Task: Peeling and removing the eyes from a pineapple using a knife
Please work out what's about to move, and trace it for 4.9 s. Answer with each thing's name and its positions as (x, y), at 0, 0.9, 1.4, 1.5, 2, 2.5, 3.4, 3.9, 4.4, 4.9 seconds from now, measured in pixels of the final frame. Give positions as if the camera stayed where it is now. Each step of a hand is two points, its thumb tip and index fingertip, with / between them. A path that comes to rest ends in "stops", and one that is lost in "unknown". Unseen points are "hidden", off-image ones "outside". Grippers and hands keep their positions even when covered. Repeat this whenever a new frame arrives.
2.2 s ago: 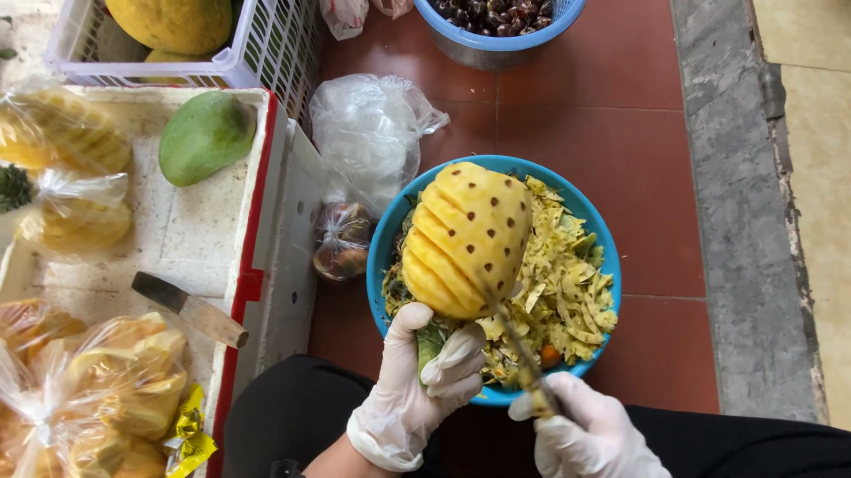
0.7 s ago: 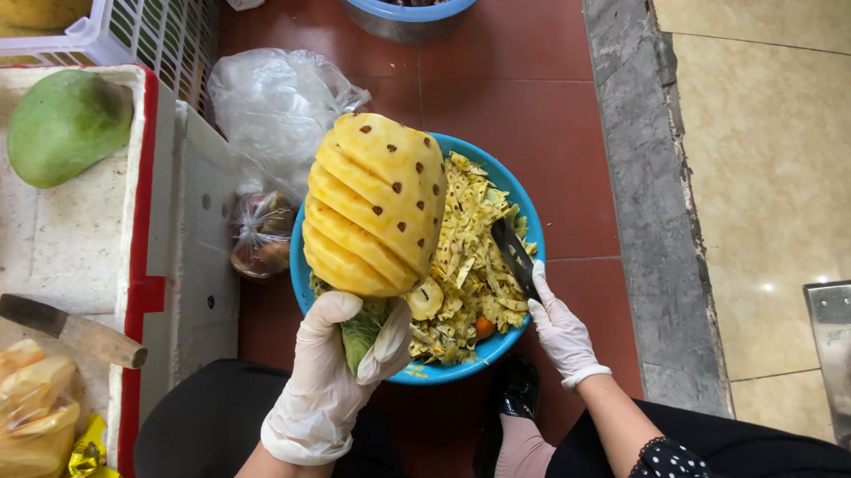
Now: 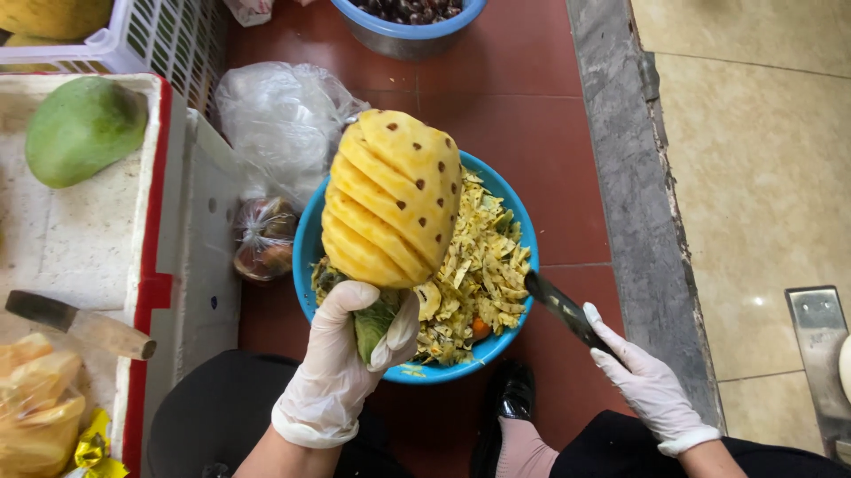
peeled yellow pineapple: (391, 202) (453, 277) (448, 259) (416, 240) (347, 219) (318, 217) (332, 210) (363, 214) (345, 205) (344, 203)
large dark knife with wooden handle: (572, 316) (495, 224) (549, 158) (602, 166) (413, 288) (392, 290) (391, 273) (419, 266) (452, 259) (445, 251)
left hand: (375, 291)/(384, 339) (408, 356)/(371, 244) (451, 326)/(300, 224) (421, 298)/(261, 227) (368, 278)/(175, 238) (345, 285)/(156, 232) (306, 277)/(171, 236) (366, 278)/(226, 221) (358, 268)/(226, 212) (365, 266)/(228, 214)
right hand: (593, 356)/(590, 309) (519, 229)/(447, 237) (576, 219)/(482, 198) (609, 220)/(509, 205) (436, 391)/(422, 356) (409, 399)/(409, 368) (405, 385)/(408, 371) (422, 366)/(391, 352) (490, 313)/(396, 389) (483, 300)/(394, 374)

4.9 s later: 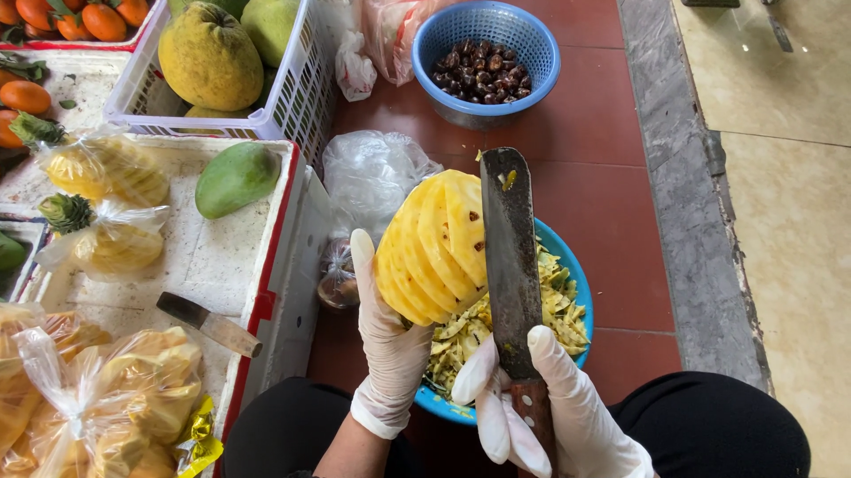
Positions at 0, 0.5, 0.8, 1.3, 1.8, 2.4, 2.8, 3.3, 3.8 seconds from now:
peeled yellow pineapple: (436, 247) (456, 258) (448, 249) (435, 232) (451, 251) (462, 266) (469, 263) (489, 260) (481, 256)
large dark knife with wooden handle: (515, 289) (539, 263) (542, 299) (553, 341) (520, 293) (520, 297) (516, 291) (518, 266) (560, 298)
left hand: (446, 297)/(355, 247) (445, 288)/(378, 243) (435, 284)/(364, 240) (442, 281)/(366, 224) unknown
right hand: (543, 331)/(467, 382) (570, 290)/(490, 345) (573, 342)/(497, 384) (559, 382)/(526, 406) (534, 348)/(525, 354) (540, 353)/(528, 360) (535, 345)/(528, 360) (536, 322)/(521, 333) (598, 329)/(530, 382)

